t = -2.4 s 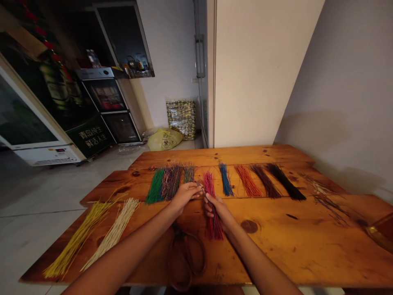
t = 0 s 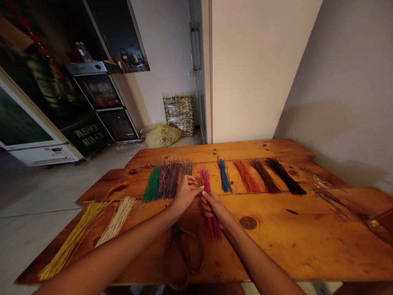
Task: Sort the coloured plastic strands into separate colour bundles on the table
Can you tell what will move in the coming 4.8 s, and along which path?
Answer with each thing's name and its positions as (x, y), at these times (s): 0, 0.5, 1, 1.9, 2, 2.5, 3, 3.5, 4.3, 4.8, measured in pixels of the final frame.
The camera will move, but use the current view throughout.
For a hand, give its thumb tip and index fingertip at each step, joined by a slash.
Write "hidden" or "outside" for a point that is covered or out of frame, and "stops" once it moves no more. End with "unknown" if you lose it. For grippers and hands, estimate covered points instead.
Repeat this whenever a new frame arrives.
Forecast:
left hand: (204, 187)/(197, 182) (194, 178)/(194, 179) (164, 164)/(163, 162) (202, 187)/(201, 188) (202, 187)/(202, 188) (199, 186)/(198, 187) (153, 160)/(153, 161) (166, 176)/(167, 176) (197, 190)/(196, 189) (197, 190)/(197, 190)
right hand: (203, 193)/(204, 197) (204, 193)/(205, 197) (213, 186)/(204, 193) (209, 189)/(201, 197) (209, 189)/(201, 197) (206, 193)/(200, 199) (202, 201)/(200, 197) (201, 202)/(199, 198) (198, 208)/(198, 203) (199, 209)/(197, 203)

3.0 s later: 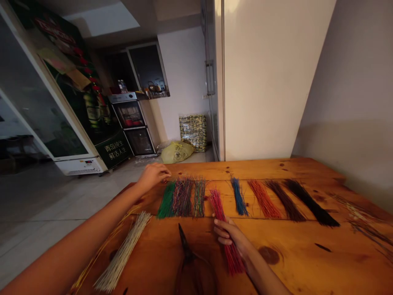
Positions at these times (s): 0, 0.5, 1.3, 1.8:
left hand: (170, 176)/(170, 177) (181, 193)/(182, 193) (211, 210)/(210, 209) (211, 210)/(211, 210)
right hand: (216, 222)/(213, 217) (215, 223)/(213, 218) (213, 230)/(212, 224) (213, 231)/(211, 224)

